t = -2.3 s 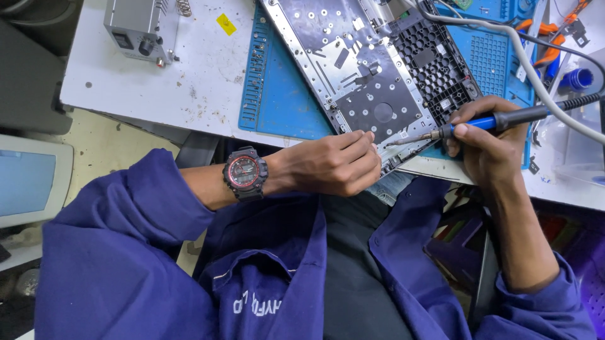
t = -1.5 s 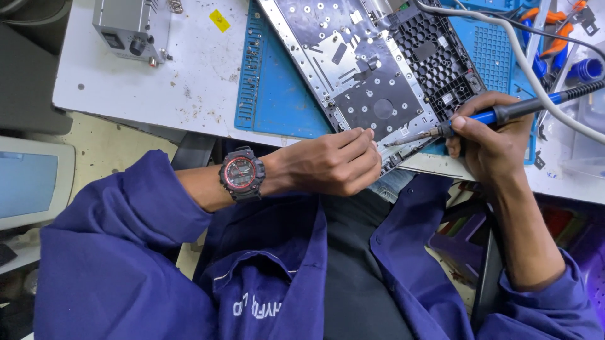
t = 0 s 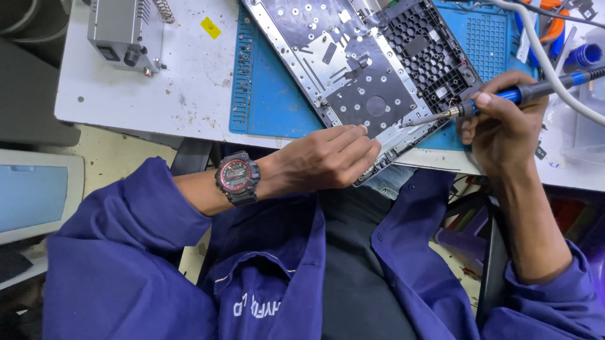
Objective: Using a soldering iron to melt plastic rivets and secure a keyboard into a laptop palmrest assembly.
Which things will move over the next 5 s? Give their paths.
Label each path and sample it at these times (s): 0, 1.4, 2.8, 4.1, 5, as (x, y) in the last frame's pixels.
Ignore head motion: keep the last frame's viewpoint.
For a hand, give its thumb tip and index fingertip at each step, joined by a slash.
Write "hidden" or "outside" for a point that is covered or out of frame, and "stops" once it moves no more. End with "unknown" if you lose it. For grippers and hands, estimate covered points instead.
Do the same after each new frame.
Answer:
blue and grey soldering iron: (518, 94) (525, 94) (487, 106) stops
left hand: (371, 142)/(373, 146) (362, 147)/(377, 151) (367, 151)/(368, 149) (367, 138)/(363, 155) (366, 142)/(363, 155)
right hand: (475, 95)/(479, 101) (480, 94)/(488, 97) (444, 111)/(453, 111) (442, 108)/(447, 110) (447, 109)/(454, 109)

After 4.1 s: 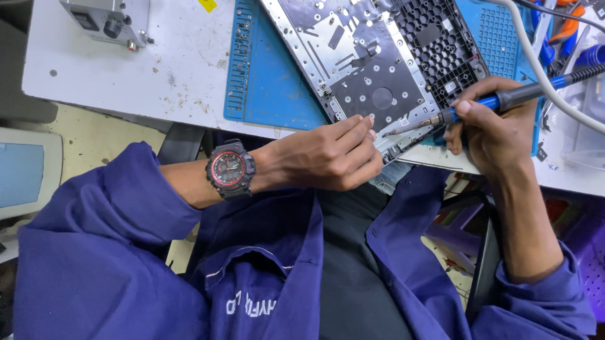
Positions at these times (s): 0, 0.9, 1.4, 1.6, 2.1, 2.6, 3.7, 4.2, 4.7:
left hand: (372, 133)/(367, 151) (372, 137)/(367, 151) (369, 145)/(367, 151) (366, 143)/(363, 153) (371, 141)/(362, 153) (369, 139)/(364, 150) stops
right hand: (452, 104)/(456, 107) (457, 106)/(464, 107) (456, 110)/(462, 109) (459, 109)/(461, 110) (460, 110)/(464, 108) (457, 111)/(460, 109) (459, 120)/(464, 114) stops

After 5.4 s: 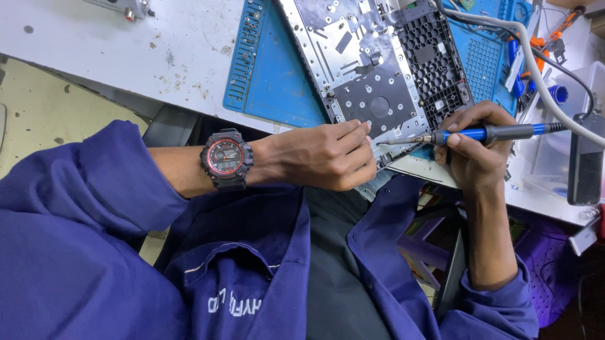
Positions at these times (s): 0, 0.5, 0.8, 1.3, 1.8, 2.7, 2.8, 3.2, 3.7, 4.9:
blue and grey soldering iron: (484, 134) (485, 132) (486, 133) (486, 134) (487, 133) (486, 134) (487, 133) (486, 133) (504, 128) (518, 126)
right hand: (448, 137)/(459, 130) (447, 136)/(459, 129) (450, 135)/(459, 130) (449, 137)/(460, 132) (449, 136)/(461, 131) (448, 136)/(460, 131) (450, 135)/(461, 130) (449, 136)/(461, 131) (468, 129)/(473, 127) (479, 121)/(486, 123)

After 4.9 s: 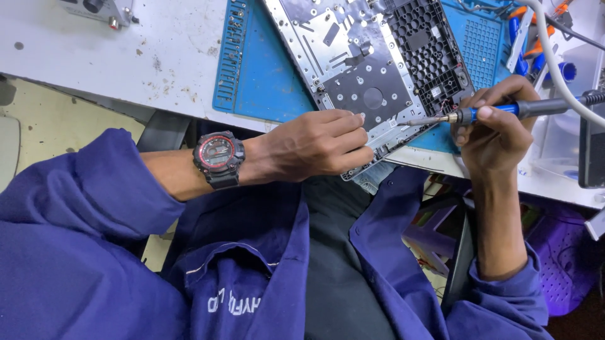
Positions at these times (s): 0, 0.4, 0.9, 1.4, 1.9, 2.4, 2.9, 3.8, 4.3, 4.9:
blue and grey soldering iron: (517, 110) (517, 111) (519, 110) (521, 110) (510, 112) (490, 116) (489, 116) (492, 116) (494, 115) (506, 110)
left hand: (363, 134)/(354, 150) (365, 133)/(355, 150) (364, 141)/(359, 151) (363, 142)/(358, 154) (366, 132)/(361, 146) (362, 132)/(362, 142) (363, 133)/(363, 142) (363, 133)/(362, 144) (364, 136)/(361, 147) (359, 135)/(373, 135)
right hand: (476, 108)/(484, 108) (478, 109)/(485, 110) (479, 109)/(486, 110) (481, 107)/(488, 110) (468, 111)/(477, 109) (451, 115)/(454, 115) (450, 119)/(452, 117) (451, 116)/(456, 116) (455, 116)/(460, 114) (466, 106)/(474, 108)

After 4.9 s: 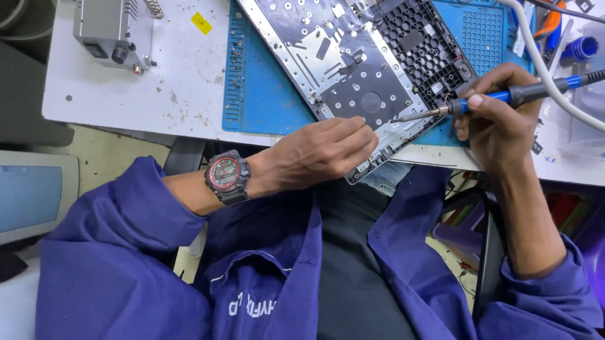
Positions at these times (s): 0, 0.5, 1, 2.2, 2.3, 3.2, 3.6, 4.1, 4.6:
blue and grey soldering iron: (509, 96) (508, 96) (509, 96) (477, 110) (476, 112) (472, 113) stops
left hand: (359, 138)/(372, 137) (359, 139)/(385, 127) (358, 141)/(383, 133) (348, 142)/(352, 139) (349, 146)/(352, 140) (346, 143)/(351, 141) (344, 140)/(352, 140) (344, 142)/(349, 146) (345, 141)/(345, 153)
right hand: (466, 98)/(476, 98) (465, 98)/(477, 98) (466, 97)/(476, 97) (440, 116)/(443, 113) (438, 118)/(441, 114) (430, 119)/(434, 116) stops

